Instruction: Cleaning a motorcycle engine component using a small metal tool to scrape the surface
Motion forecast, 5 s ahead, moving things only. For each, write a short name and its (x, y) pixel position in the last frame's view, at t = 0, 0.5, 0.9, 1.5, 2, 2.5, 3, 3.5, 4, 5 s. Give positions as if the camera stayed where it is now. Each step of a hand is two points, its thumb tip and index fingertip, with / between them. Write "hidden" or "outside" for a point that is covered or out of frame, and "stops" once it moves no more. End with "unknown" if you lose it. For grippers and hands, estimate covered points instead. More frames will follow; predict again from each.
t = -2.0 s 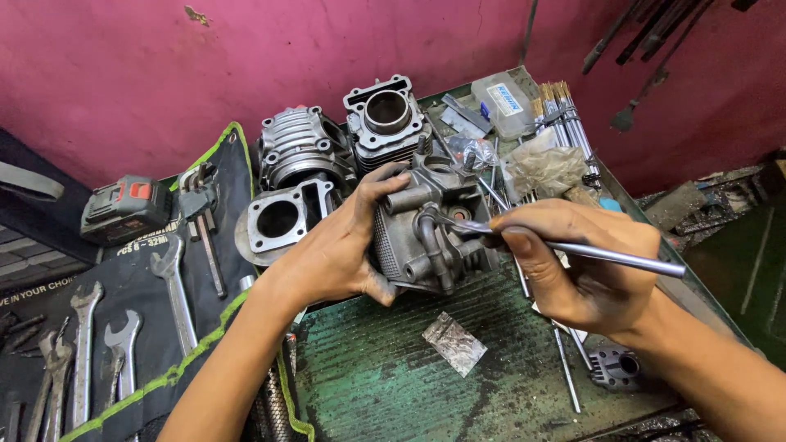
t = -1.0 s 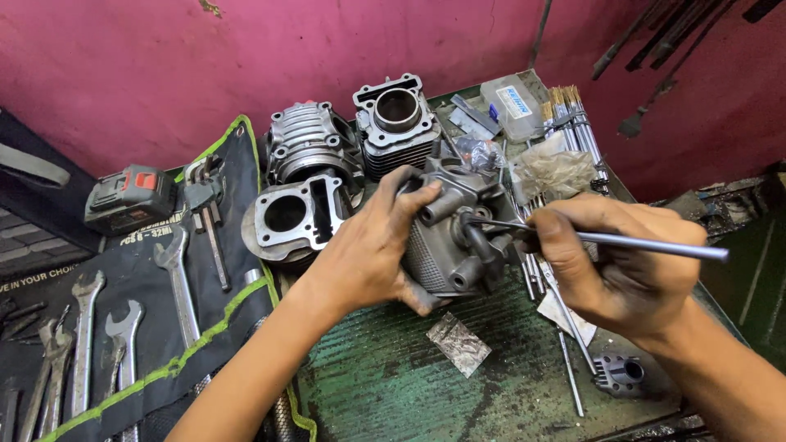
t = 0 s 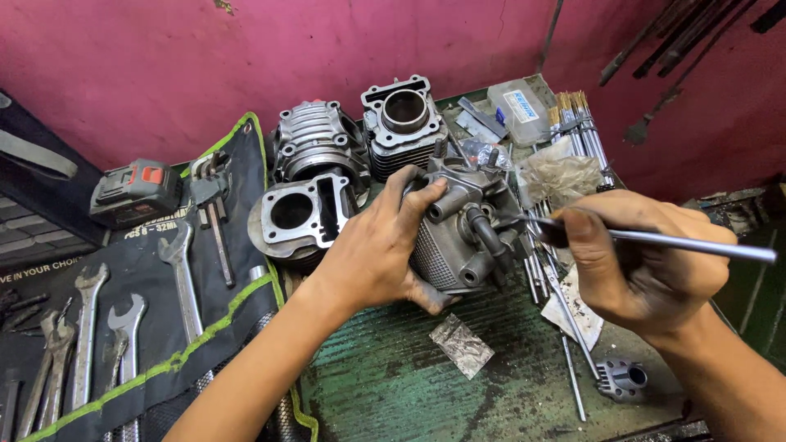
grey cylinder head with textured cover and hose: (459, 227) (460, 226) (453, 225) (458, 225) (438, 215) (440, 218) (439, 217) (441, 219) stops
thin silver metal cleaning tool: (636, 237) (607, 239) (553, 263) (565, 279) (516, 254) (521, 267) (505, 279) (520, 279) (534, 286) (533, 259)
left hand: (445, 318)/(438, 184) (450, 315)/(435, 178) (451, 310)/(427, 178) (475, 316)/(442, 179) (464, 277)/(401, 164) (466, 286)/(403, 169) (465, 283)/(402, 168) (473, 282)/(407, 170) (481, 286)/(410, 178) (477, 292)/(414, 167)
right hand: (581, 205)/(577, 212) (560, 212)/(563, 213) (504, 259)/(497, 239) (521, 254)/(523, 245) (507, 251)/(483, 223) (511, 264)/(485, 230) (503, 278)/(477, 250) (503, 270)/(485, 241) (497, 264)/(489, 249) (504, 251)/(489, 226)

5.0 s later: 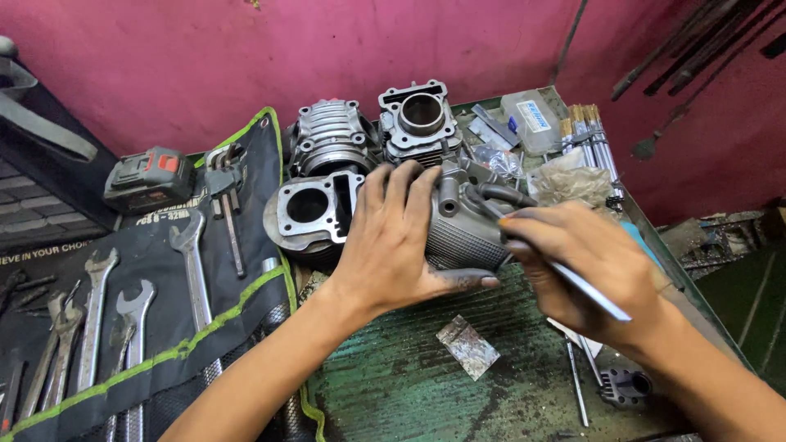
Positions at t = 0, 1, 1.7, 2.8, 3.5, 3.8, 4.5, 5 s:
thin silver metal cleaning tool: (550, 262) (552, 281) (551, 290) (547, 296) (558, 278) (564, 269) (565, 249) (557, 264)
left hand: (490, 292)/(434, 168) (492, 291)/(444, 170) (484, 290)/(424, 161) (479, 284)/(437, 160) (478, 285)/(434, 162) (475, 297)/(432, 162) (470, 293)/(428, 161) (469, 293)/(426, 162)
right hand: (522, 253)/(507, 228) (523, 265)/(508, 246) (510, 278)/(500, 260) (505, 286)/(494, 266) (520, 263)/(506, 244) (528, 253)/(510, 236) (531, 244)/(513, 226) (517, 263)/(493, 245)

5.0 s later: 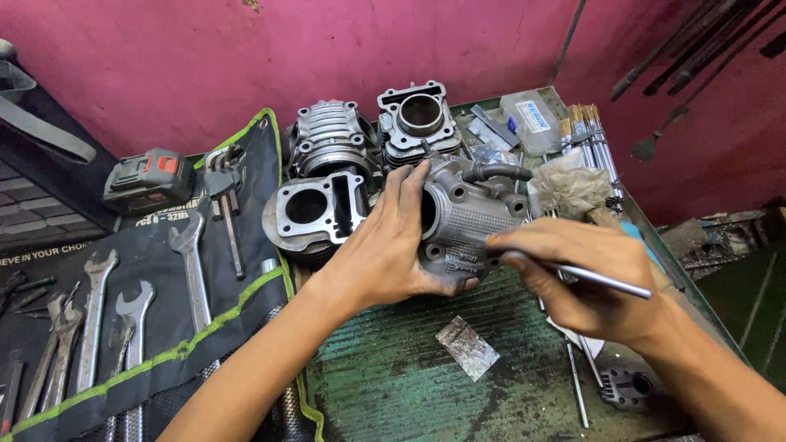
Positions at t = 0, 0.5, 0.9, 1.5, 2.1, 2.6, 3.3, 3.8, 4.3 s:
thin silver metal cleaning tool: (555, 265) (565, 258) (557, 264) (563, 276) (571, 268) (583, 257) (573, 269) (554, 292) (562, 288)
left hand: (468, 294)/(425, 164) (467, 293)/(423, 163) (467, 296)/(427, 164) (462, 292)/(421, 158) (457, 298)/(426, 163) stops
right hand: (516, 264)/(491, 246) (519, 253)/(501, 239) (514, 265)/(495, 253) (520, 272)/(501, 258) (531, 259)/(511, 242) (540, 259)/(519, 236) (535, 265)/(515, 243) (525, 285)/(502, 261) (534, 280)/(507, 256)

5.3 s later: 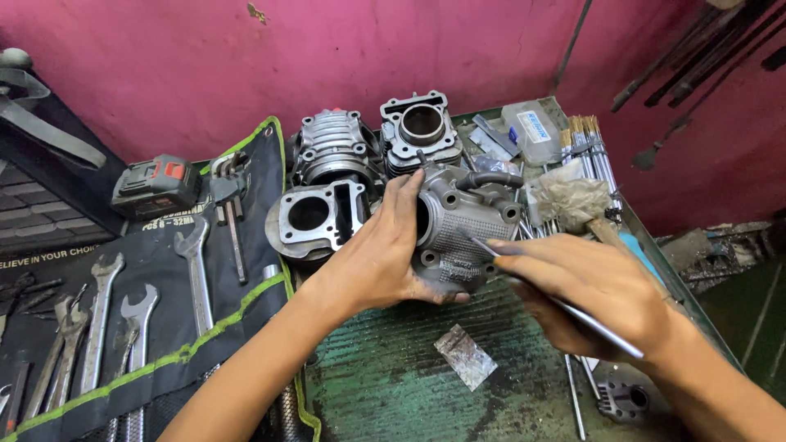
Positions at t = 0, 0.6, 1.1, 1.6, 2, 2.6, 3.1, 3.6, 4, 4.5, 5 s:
thin silver metal cleaning tool: (556, 298) (525, 304) (523, 308) (525, 297) (517, 312) (524, 309) (552, 303) (535, 301) (572, 286) (570, 300) (569, 308)
right hand: (520, 290)/(499, 262) (500, 308)/(477, 287) (500, 302)/(478, 283) (490, 298)/(482, 272) (487, 310)/(477, 289) (504, 305)/(484, 283) (515, 301)/(506, 286) (515, 302)/(492, 278) (532, 286)/(521, 268) (536, 300)/(522, 284) (530, 303)/(514, 288)

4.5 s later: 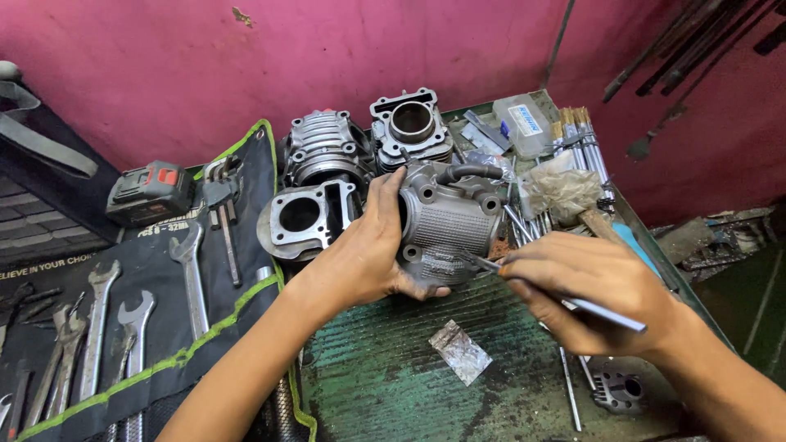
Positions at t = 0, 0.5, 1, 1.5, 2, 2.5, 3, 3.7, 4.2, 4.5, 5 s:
thin silver metal cleaning tool: (553, 292) (552, 300) (499, 312) (504, 320) (505, 329) (523, 319) (506, 324) (509, 336) (547, 324) (515, 314) (538, 289)
left hand: (443, 303)/(399, 170) (437, 303)/(399, 169) (438, 300)/(407, 171) (431, 298)/(410, 167) (421, 291)/(417, 170) (438, 292)/(406, 171) (435, 292)/(410, 172) (417, 270)/(408, 172) (417, 270)/(410, 173) (416, 264)/(411, 173) (414, 264)/(414, 173)
right hand: (520, 293)/(506, 278) (514, 296)/(498, 282) (490, 314)/(460, 293) (496, 318)/(457, 290) (479, 328)/(459, 310) (503, 308)/(482, 286) (490, 326)/(460, 304) (489, 331)/(466, 308) (510, 318)/(488, 297) (494, 313)/(472, 292) (512, 284)/(485, 258)

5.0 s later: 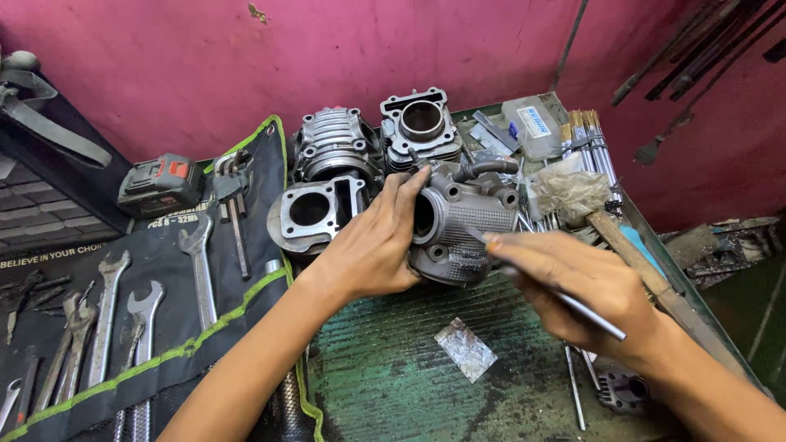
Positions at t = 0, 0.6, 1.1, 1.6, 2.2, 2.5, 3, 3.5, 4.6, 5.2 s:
thin silver metal cleaning tool: (548, 284) (539, 289) (536, 305) (542, 286) (548, 284) (553, 288) (547, 288) (551, 272) (531, 308) (524, 309)
right hand: (522, 279)/(496, 252) (513, 284)/(489, 258) (512, 304)/(482, 281) (523, 283)/(497, 254) (524, 281)/(493, 255) (525, 284)/(497, 260) (523, 285)/(495, 262) (535, 271)/(508, 247) (513, 307)/(485, 286) (506, 311)/(479, 289)

